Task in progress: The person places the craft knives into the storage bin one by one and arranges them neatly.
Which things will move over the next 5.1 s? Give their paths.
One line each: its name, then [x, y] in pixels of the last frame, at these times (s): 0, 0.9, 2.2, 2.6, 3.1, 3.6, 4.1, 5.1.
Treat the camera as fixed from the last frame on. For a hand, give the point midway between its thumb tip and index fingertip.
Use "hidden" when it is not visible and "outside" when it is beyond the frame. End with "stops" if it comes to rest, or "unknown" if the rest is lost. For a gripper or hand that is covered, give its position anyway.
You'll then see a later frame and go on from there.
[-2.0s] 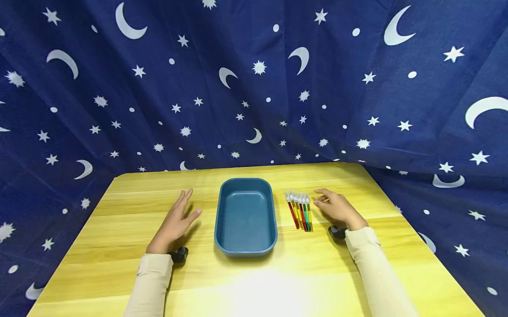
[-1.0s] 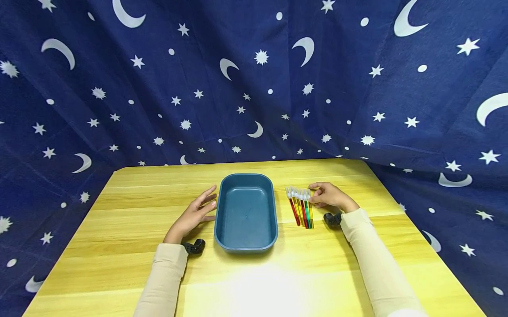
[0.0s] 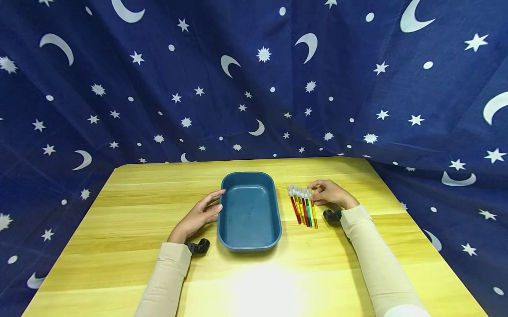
gold craft knife: [314, 209] [316, 206] [305, 205] [298, 203] [287, 202] [278, 202] [269, 202] [249, 204]
right hand: [316, 195] [317, 190] [306, 187] [299, 185] [288, 184] [279, 182] [268, 183] [250, 186]

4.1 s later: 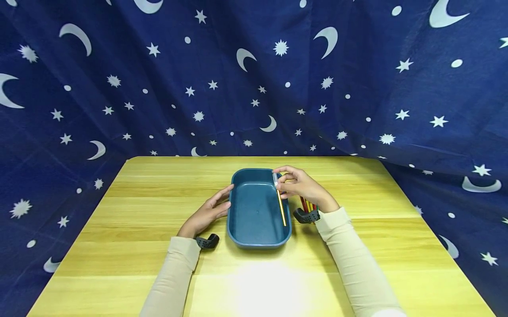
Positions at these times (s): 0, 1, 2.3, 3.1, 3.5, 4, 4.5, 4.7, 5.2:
gold craft knife: [280, 200] [260, 201] [246, 203] [242, 207] stops
right hand: [280, 181] [262, 183] [248, 185] [244, 190] [243, 194] [241, 193] [243, 191] [244, 190] [251, 186]

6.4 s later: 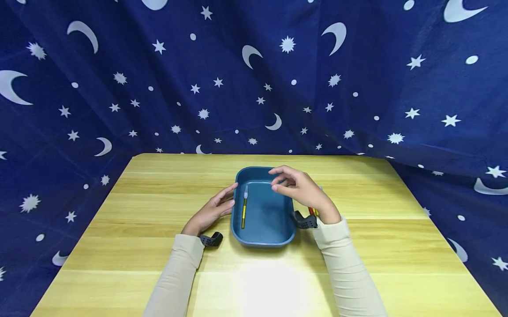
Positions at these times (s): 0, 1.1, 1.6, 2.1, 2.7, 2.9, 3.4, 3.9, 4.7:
right hand: [276, 182] [302, 177] [316, 172] [329, 171] [328, 177] [329, 180] [331, 186] [330, 190] [329, 193]

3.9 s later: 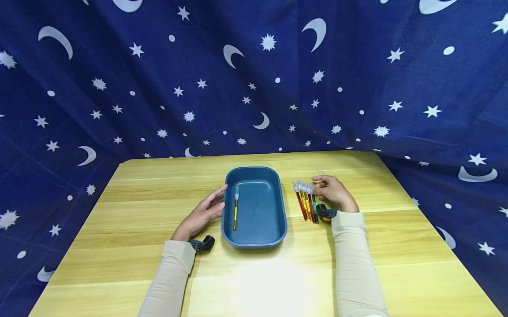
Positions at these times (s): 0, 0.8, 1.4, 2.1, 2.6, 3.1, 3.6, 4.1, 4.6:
green craft knife: [314, 203] [315, 202] [318, 202] [316, 197] [309, 193] [302, 191] [294, 192] [285, 194] [276, 198]
right hand: [320, 187] [319, 189] [319, 186] [320, 178] [313, 173] [306, 170] [298, 171] [288, 173] [278, 178]

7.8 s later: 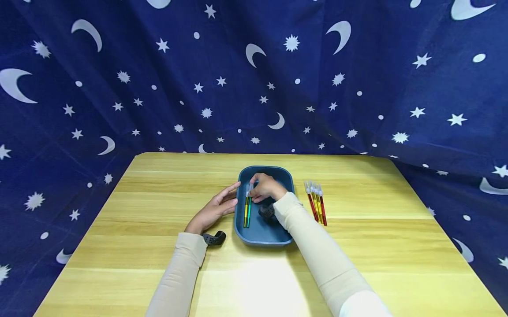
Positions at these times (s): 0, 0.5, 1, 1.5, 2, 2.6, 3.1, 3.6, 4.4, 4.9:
right hand: [254, 192] [252, 192] [254, 191] [263, 185] [278, 187] [301, 184] [318, 179] [329, 179] [328, 186] [328, 191]

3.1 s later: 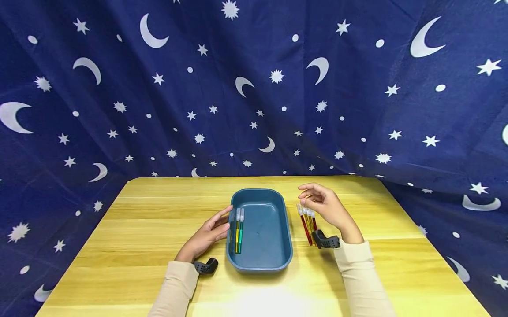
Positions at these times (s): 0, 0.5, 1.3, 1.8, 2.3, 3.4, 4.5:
red craft knife: [315, 225] [315, 225] [315, 225] [315, 225] [315, 225] [318, 224] [312, 216]
right hand: [307, 197] [318, 197] [318, 204] [319, 209] [318, 212] [321, 208] [314, 199]

